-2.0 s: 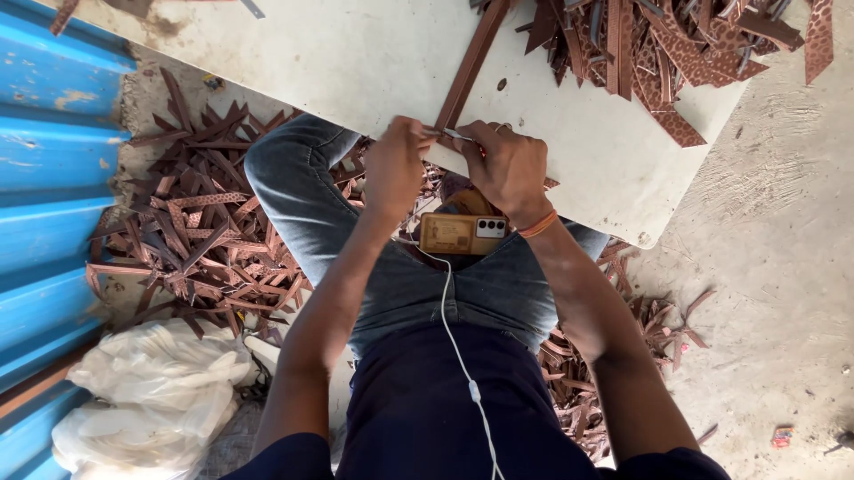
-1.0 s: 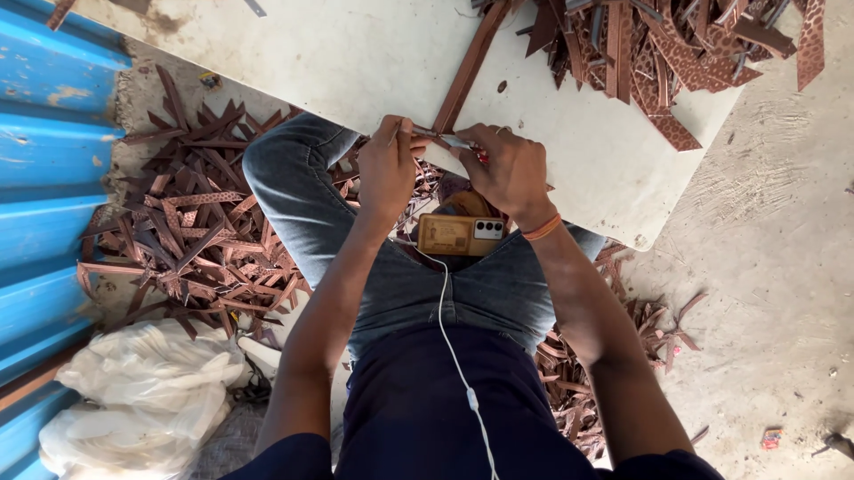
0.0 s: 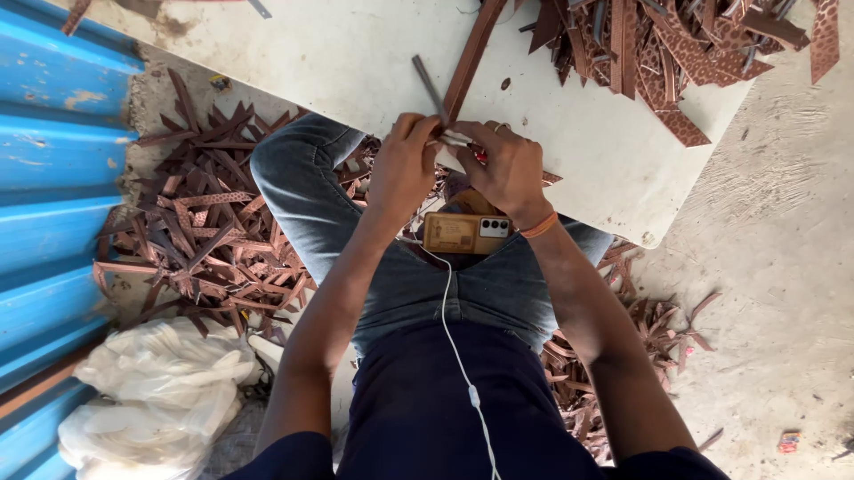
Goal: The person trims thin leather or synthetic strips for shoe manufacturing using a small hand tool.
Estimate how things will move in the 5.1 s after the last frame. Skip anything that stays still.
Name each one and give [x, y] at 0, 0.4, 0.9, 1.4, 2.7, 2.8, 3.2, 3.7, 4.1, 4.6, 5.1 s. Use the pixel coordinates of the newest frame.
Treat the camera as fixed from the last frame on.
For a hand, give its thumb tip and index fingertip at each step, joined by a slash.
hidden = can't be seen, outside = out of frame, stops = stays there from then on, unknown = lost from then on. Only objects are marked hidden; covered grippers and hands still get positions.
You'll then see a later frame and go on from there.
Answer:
red-handled thread snips: [466, 145] [468, 149] [458, 143] [452, 141] [454, 143] [452, 141] [453, 142] [467, 157] [503, 182] [550, 171] [596, 160]
brown V-shaped leather strap: [463, 77] [461, 80] [459, 82] [458, 84] [464, 88] [464, 86] [462, 86] [459, 92] [494, 120] [183, 274] hidden
thin grey strip: [431, 91] [430, 96] [429, 91] [438, 95] [400, 102] [396, 99] [397, 99] [382, 113] [325, 140] hidden hidden
left hand: [438, 144]/[438, 120] [438, 143]/[436, 127] [429, 132]/[424, 133] [427, 135]/[423, 134] [426, 143]/[425, 135] [425, 142]/[423, 136] [425, 143]/[425, 136] [417, 155]/[418, 144] [312, 168]/[322, 165] [403, 193]/[408, 187] [491, 107]/[496, 110]
right hand: [453, 146]/[456, 129] [453, 150]/[456, 129] [454, 147]/[456, 134] [452, 145]/[454, 138] [455, 148]/[456, 139] [453, 147]/[453, 139] [451, 146]/[452, 136] [461, 162]/[479, 143] [483, 188]/[499, 161] [392, 228]/[376, 185] [588, 153]/[566, 142]

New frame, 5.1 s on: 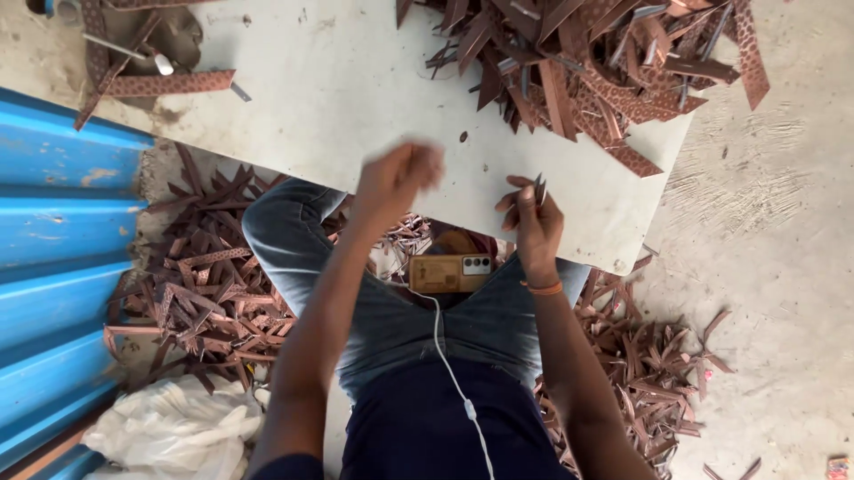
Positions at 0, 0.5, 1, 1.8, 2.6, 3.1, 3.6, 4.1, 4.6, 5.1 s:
red-handled thread snips: [539, 192] [540, 200] [550, 195] [494, 207] [460, 184] [440, 183] [414, 179] stops
brown V-shaped leather strap: hidden hidden [396, 103] [412, 143] [405, 133] [404, 140] stops
left hand: [432, 158]/[440, 159] outside [385, 115]/[383, 98] [411, 185]/[407, 165] [412, 186]/[403, 169] [400, 193]/[399, 166] [403, 178]/[399, 169] [389, 174]/[398, 168] [403, 194]/[408, 184] [387, 179]/[390, 175]
right hand: [529, 187]/[511, 179] [528, 192]/[510, 186] [540, 189]/[519, 179] [481, 197]/[479, 184] [434, 183]/[428, 176] [431, 186]/[437, 159] [420, 183]/[419, 171] [423, 187]/[420, 175] [416, 180]/[418, 172] [418, 188]/[417, 176]

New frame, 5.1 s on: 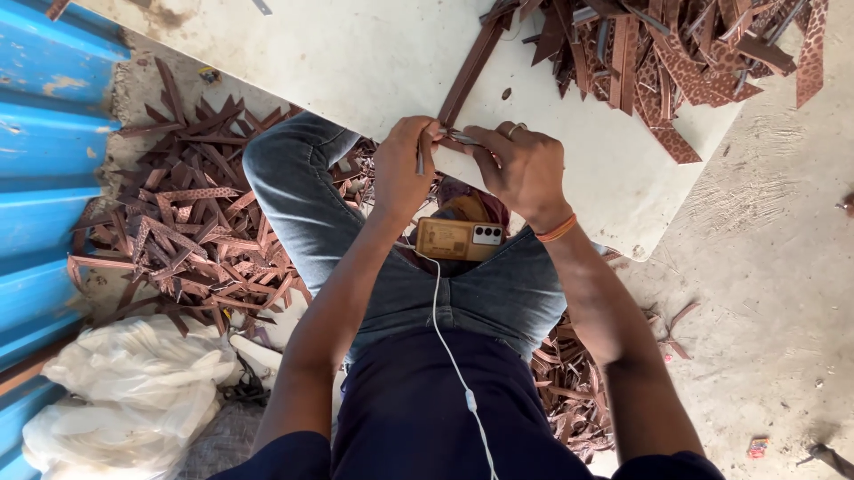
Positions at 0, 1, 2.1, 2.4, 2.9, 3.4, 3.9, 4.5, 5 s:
red-handled thread snips: [466, 140] [459, 137] [452, 142] [456, 143] [463, 143] [460, 142] [454, 143] [453, 141] [477, 156]
brown V-shaped leather strap: [459, 91] [464, 97] [465, 98] [465, 97] [462, 96] [466, 99] [467, 100] [468, 99] [480, 102]
left hand: [431, 129]/[434, 125] [433, 141]/[432, 135] [415, 116]/[423, 130] [417, 117]/[426, 129] [417, 121]/[424, 131] [418, 130]/[427, 132] [415, 117]/[418, 130] [411, 123]/[420, 134] [259, 176]/[283, 183]
right hand: [469, 144]/[470, 131] [459, 142]/[460, 129] [457, 146]/[461, 138] [458, 146]/[464, 135] [457, 144]/[465, 136] [461, 141]/[465, 137] [455, 146]/[458, 137] [448, 143]/[457, 134] [467, 162]/[484, 141]

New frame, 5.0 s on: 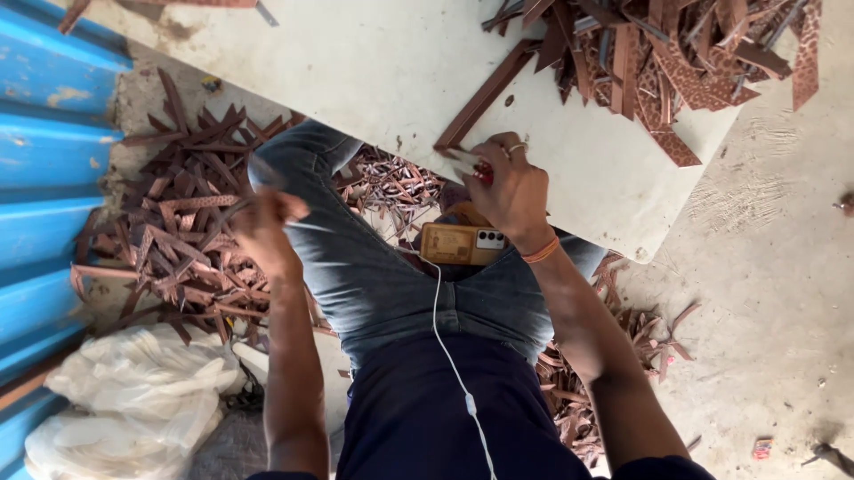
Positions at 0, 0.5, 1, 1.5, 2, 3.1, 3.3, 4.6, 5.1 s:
red-handled thread snips: [471, 164] [525, 164] [576, 164] [575, 170] [551, 179] [526, 145] [504, 133] [471, 139] [470, 142]
brown V-shaped leather strap: [472, 112] [237, 237] hidden hidden hidden hidden hidden hidden hidden
brown V-shaped leather strap: hidden hidden hidden [439, 45] [452, 91] [452, 108] [454, 105] [465, 93] [467, 94]
left hand: [258, 189]/[282, 194] [409, 205]/[413, 197] outside [422, 77]/[419, 67] [430, 150]/[450, 133] [449, 141]/[447, 132] stops
right hand: [461, 170]/[478, 150] [459, 190]/[444, 159] [572, 161]/[545, 150] [572, 163]/[543, 154] [538, 165]/[536, 149] [511, 139]/[517, 129] [508, 128]/[508, 104] [478, 145]/[480, 131] [482, 142]/[479, 134]

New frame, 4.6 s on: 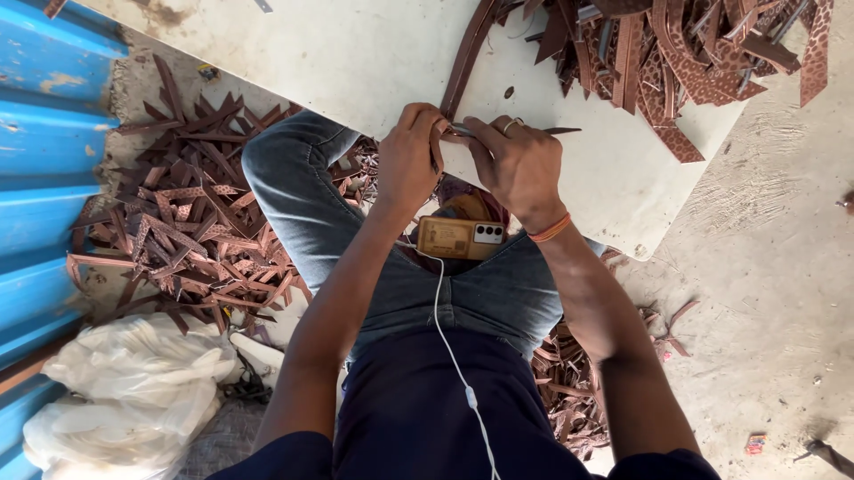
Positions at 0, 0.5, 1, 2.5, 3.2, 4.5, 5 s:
left hand: [439, 126]/[438, 121] [439, 128]/[436, 126] [439, 128]/[438, 126] [427, 125]/[433, 127] [434, 146]/[433, 136] [423, 138]/[429, 137] [426, 145]/[431, 142]

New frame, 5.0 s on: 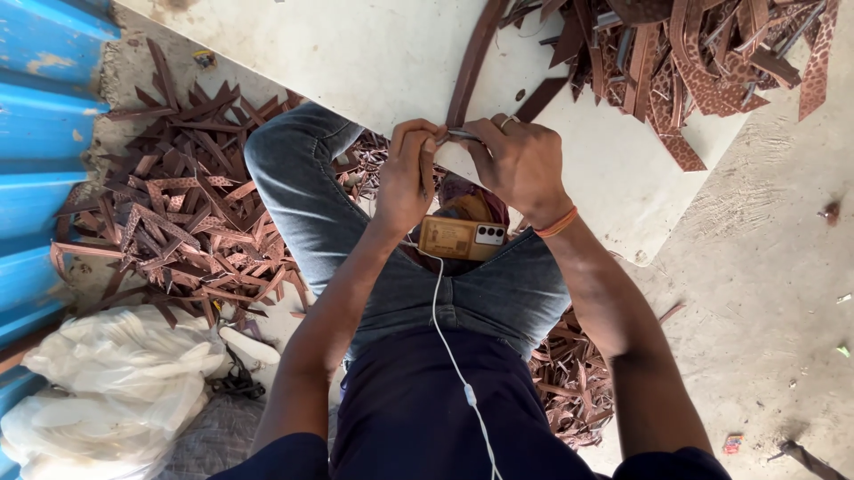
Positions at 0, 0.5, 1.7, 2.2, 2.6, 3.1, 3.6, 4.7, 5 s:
red-handled thread snips: [462, 135] [465, 136] [573, 170] [584, 175] [596, 176] [533, 166] [522, 112] [512, 140] [514, 134]
brown V-shaped leather strap: hidden hidden hidden [559, 62] [452, 83] [473, 79] [462, 78] [486, 82] [483, 87]
left hand: [431, 140]/[436, 136] [433, 145]/[439, 139] [449, 163]/[447, 155] [533, 78]/[537, 55] [436, 100]/[426, 104] [461, 124]/[465, 105] [457, 131]/[450, 109] [459, 132]/[461, 119] [458, 122]/[458, 119]
right hand: [462, 138]/[472, 132] [461, 140]/[473, 138] [554, 163]/[542, 148] [573, 161]/[549, 156] [568, 158]/[566, 147] [518, 157]/[522, 143] [518, 116]/[528, 99] [499, 143]/[500, 125] [497, 138]/[510, 121]

